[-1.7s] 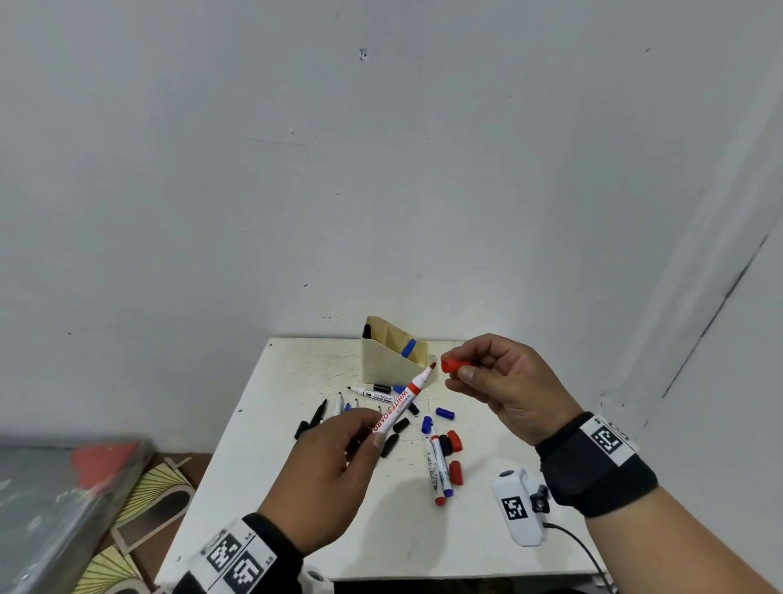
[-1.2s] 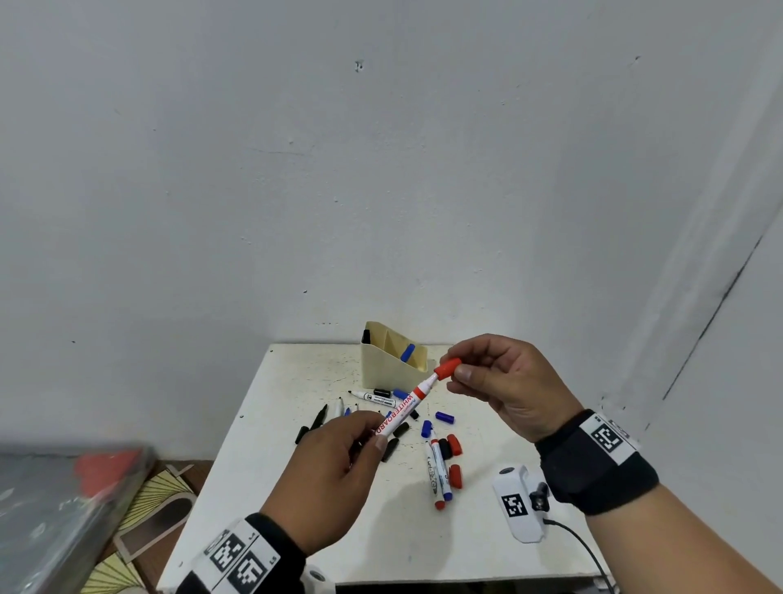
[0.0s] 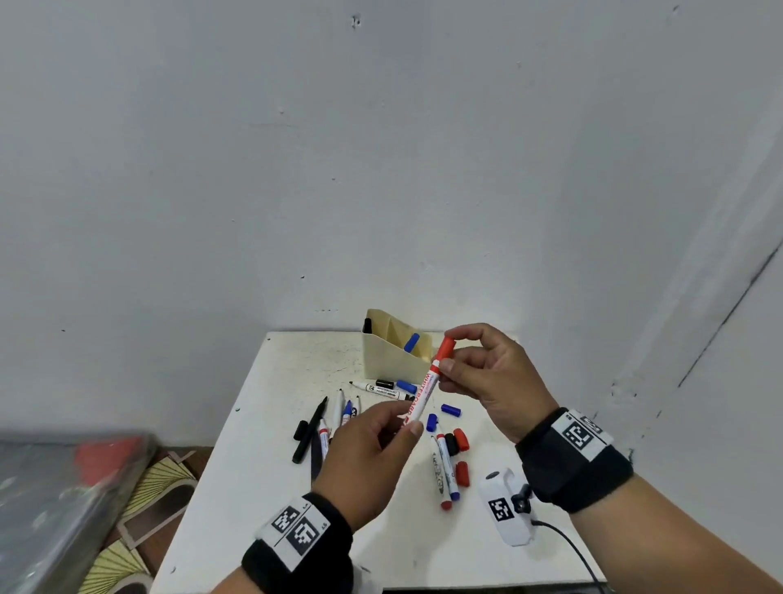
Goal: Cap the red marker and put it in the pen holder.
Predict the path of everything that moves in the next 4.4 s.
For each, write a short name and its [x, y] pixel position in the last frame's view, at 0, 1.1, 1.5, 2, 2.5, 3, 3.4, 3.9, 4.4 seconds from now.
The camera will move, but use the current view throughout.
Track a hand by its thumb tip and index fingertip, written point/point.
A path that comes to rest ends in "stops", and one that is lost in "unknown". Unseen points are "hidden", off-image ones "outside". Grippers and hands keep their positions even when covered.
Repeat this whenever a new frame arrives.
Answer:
white marker with red lettering: [423, 392] [425, 343] stops
red marker cap: [445, 349] [432, 324] stops
bright red marker cap: [461, 438] [461, 438] [461, 438] [461, 432] [458, 412] [441, 412] [445, 406] [425, 410] [418, 422]
white marker with red band and black end: hidden [374, 431] [374, 431] [374, 431] [374, 431] [377, 417] [383, 413] [291, 444] [323, 420]
left hand: [416, 422]/[417, 412] [383, 497]/[384, 510] [402, 481]/[401, 494] [458, 459]/[456, 462] [368, 439]/[365, 438] [374, 438]/[366, 442] [371, 439]/[371, 445] [298, 467]/[295, 482] [323, 438]/[318, 439]
right hand: [444, 363]/[447, 339] [448, 335]/[447, 320] [471, 432]/[463, 436] [461, 435]/[453, 426] [459, 418]/[456, 408] [447, 408]/[444, 409] [450, 400]/[438, 396] [432, 402]/[427, 406] [424, 414]/[421, 418]

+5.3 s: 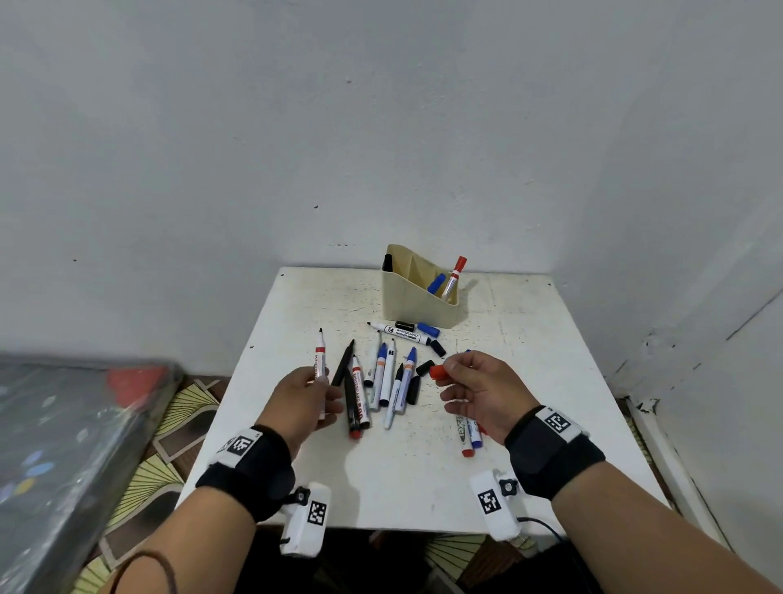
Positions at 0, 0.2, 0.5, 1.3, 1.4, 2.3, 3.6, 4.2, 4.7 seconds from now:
bright red marker cap: [438, 372] [432, 363] [433, 339] [429, 342] [429, 342] [445, 335] [502, 400] [511, 326] [493, 329]
dark red marker cap: [485, 423] [485, 423] [485, 423] [485, 423] [485, 423] [485, 423] [483, 408] [472, 328] [449, 339]
white marker with red band and black end: [321, 374] [341, 385] [374, 400] [398, 396] [399, 397] [414, 385] [396, 391] [419, 384] [410, 396]
left hand: [325, 377]/[331, 380] [343, 390]/[345, 392] [368, 410]/[375, 409] [386, 398]/[399, 398] [387, 398]/[400, 397] [404, 385]/[417, 389] [386, 399]/[390, 403] [402, 383]/[416, 390] [400, 386]/[415, 393]
right hand: [447, 363]/[443, 366] [441, 352]/[439, 356] [446, 328]/[438, 332] [450, 341]/[432, 326] [451, 343]/[434, 325] [444, 344]/[448, 324] [494, 401]/[491, 409] [493, 328]/[476, 318] [469, 332]/[456, 325]

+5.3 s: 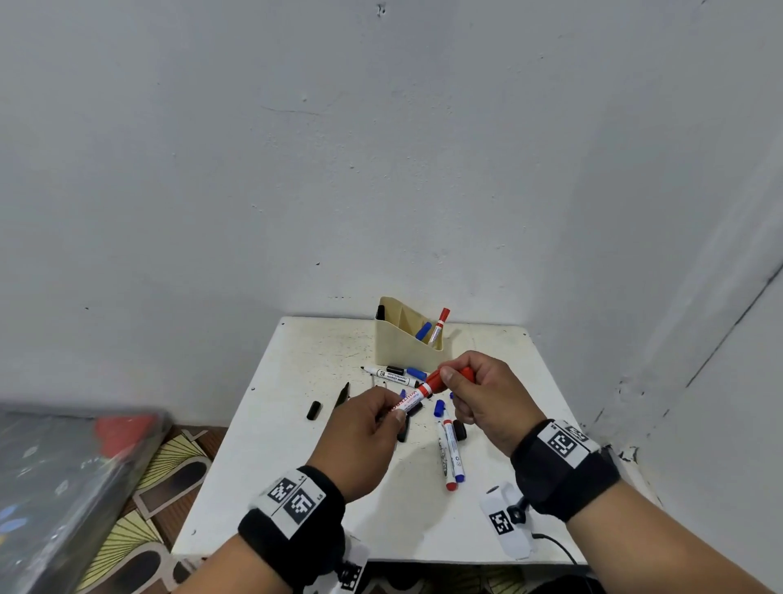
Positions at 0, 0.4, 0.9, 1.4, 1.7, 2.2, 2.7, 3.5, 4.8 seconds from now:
bright red marker cap: [466, 374] [466, 372] [476, 362] [464, 380] [458, 396] [491, 408] [483, 410] [472, 369] [461, 376]
dark red marker cap: [437, 380] [447, 368] [439, 364] [433, 382] [431, 398] [465, 411] [455, 412] [434, 371] [426, 367]
white marker with red band and black end: [409, 402] [419, 395] [413, 394] [318, 413] [342, 407] [380, 409] [331, 403] [341, 387] [360, 384]
black marker with red end: hidden hidden hidden [346, 429] [346, 429] [346, 429] [347, 427] [397, 409] [406, 405]
left hand: [399, 406]/[407, 420] [405, 400]/[417, 418] [399, 402]/[413, 407] [333, 428]/[323, 440] [347, 434]/[339, 429] [375, 434]/[373, 425] [348, 431]/[326, 421] [387, 424]/[357, 411] [400, 413]/[377, 401]
right hand: [448, 372]/[441, 376] [445, 368]/[446, 365] [458, 355]/[443, 356] [447, 375]/[440, 375] [443, 391]/[437, 391] [475, 404]/[471, 407] [466, 405]/[461, 407] [447, 366]/[443, 367] [436, 371]/[428, 365]

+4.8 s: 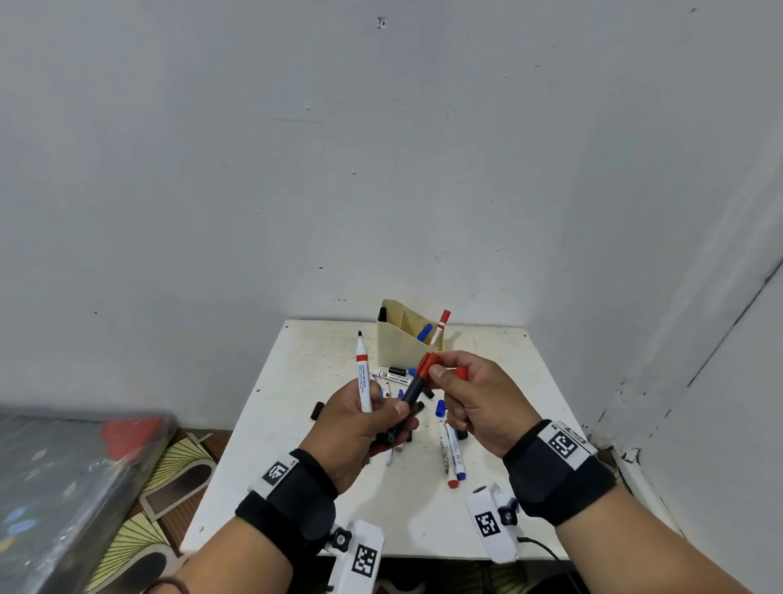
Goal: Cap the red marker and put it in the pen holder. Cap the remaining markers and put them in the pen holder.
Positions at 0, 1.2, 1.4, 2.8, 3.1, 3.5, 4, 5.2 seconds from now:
bright red marker cap: [461, 374] [466, 337] [471, 366] hidden hidden hidden hidden [506, 373]
dark red marker cap: [427, 365] [441, 320] stops
white marker with red band and black end: [363, 382] [350, 446] [342, 437] [347, 410] [393, 422] [398, 424] [380, 419] [399, 384]
black marker with red end: [407, 402] [438, 339] stops
worn white marker with red end: [448, 459] [448, 459] [448, 459] [448, 459] [448, 459] [446, 453] [434, 419] [428, 402]
left hand: [402, 410]/[380, 398] [367, 460]/[358, 470] [359, 447]/[352, 461] [368, 426]/[349, 430] [400, 434]/[396, 438] [400, 435]/[404, 445] [390, 430]/[390, 406] [429, 410]/[428, 421]
right hand: [436, 369]/[429, 364] [453, 332]/[456, 327] [453, 355]/[456, 364] [492, 432]/[473, 426] [485, 431]/[474, 435] [440, 445]/[460, 449] [433, 424]/[436, 436] [513, 366]/[507, 355]

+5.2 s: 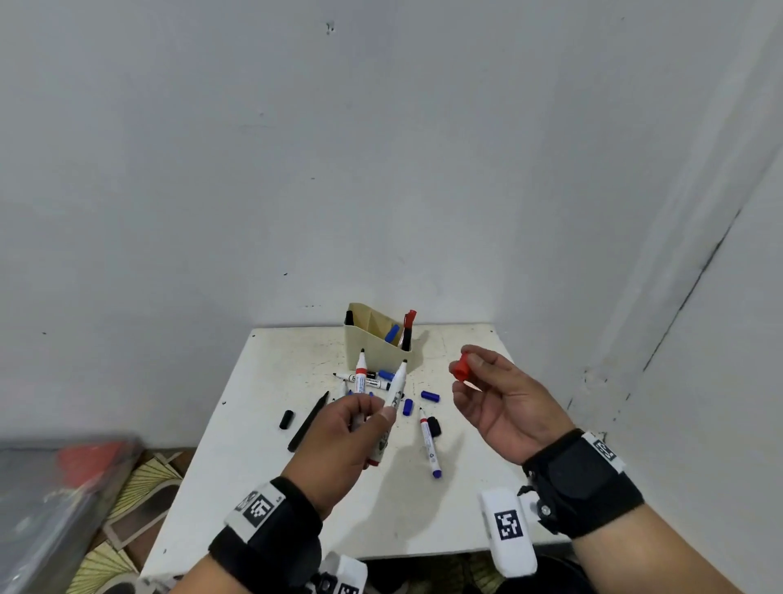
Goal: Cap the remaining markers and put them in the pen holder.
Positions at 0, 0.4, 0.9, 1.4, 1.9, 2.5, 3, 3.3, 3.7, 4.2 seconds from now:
bright red marker cap: [462, 369] [432, 354] [412, 372] [405, 376] [405, 367] [412, 365] [451, 324] [439, 306] [414, 303] [404, 308]
white marker with red band and black end: [360, 386] [356, 375] [349, 371] [359, 377] [357, 362] [363, 359] [342, 417] [334, 420] [333, 431] [330, 430]
worn white marker with red end: [390, 402] [398, 396] [391, 401] [387, 401] [389, 392] [393, 392] [429, 357] [423, 336] [405, 327] [400, 335]
left hand: [390, 410]/[389, 421] [389, 414]/[386, 414] [386, 415]/[383, 412] [383, 402]/[393, 418] [385, 392]/[392, 403] [391, 396]/[395, 404] [341, 393]/[354, 394] [341, 430]/[330, 421] [344, 440]/[332, 427] [339, 441]/[335, 430]
right hand: [468, 361]/[463, 351] [448, 346]/[448, 339] [425, 360]/[426, 353] [422, 368]/[416, 362] [413, 362]/[415, 353] [406, 374]/[416, 359] [445, 331]/[454, 320] [436, 311]/[444, 301] [413, 308]/[419, 298] [403, 327]/[403, 314]

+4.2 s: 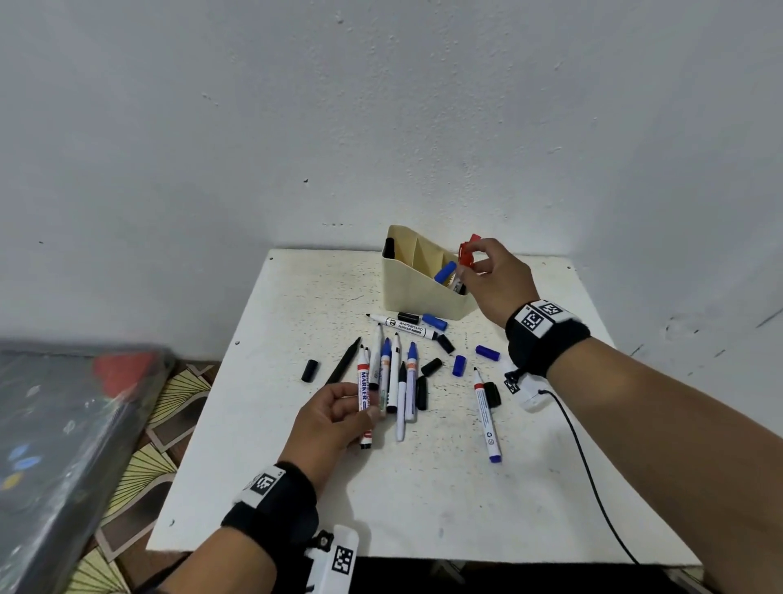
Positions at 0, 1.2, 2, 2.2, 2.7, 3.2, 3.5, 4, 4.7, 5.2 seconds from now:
white marker with red band and black end: [363, 397] [361, 394] [385, 410] [391, 425] [394, 446] [388, 459] [397, 444] [399, 435] [419, 401] [477, 270]
blue marker cap: [459, 365] [455, 356] [491, 325] [499, 313] [495, 302] [488, 329] [469, 325] [449, 344] [452, 317] [535, 230]
left hand: [375, 412]/[370, 396] [370, 411]/[363, 395] [391, 451]/[390, 405] [399, 475]/[392, 416] [400, 497]/[403, 442] [389, 518]/[392, 453] [399, 505]/[396, 437] [400, 492]/[403, 437] [414, 429]/[429, 394] [362, 443]/[369, 459]
right hand: [464, 265]/[465, 247] [450, 357]/[443, 349] [500, 340]/[488, 303] [505, 312]/[495, 281] [522, 296]/[498, 280] [514, 340]/[481, 291] [517, 334]/[491, 272] [470, 333]/[457, 301] [455, 326]/[454, 297] [517, 236]/[542, 214]

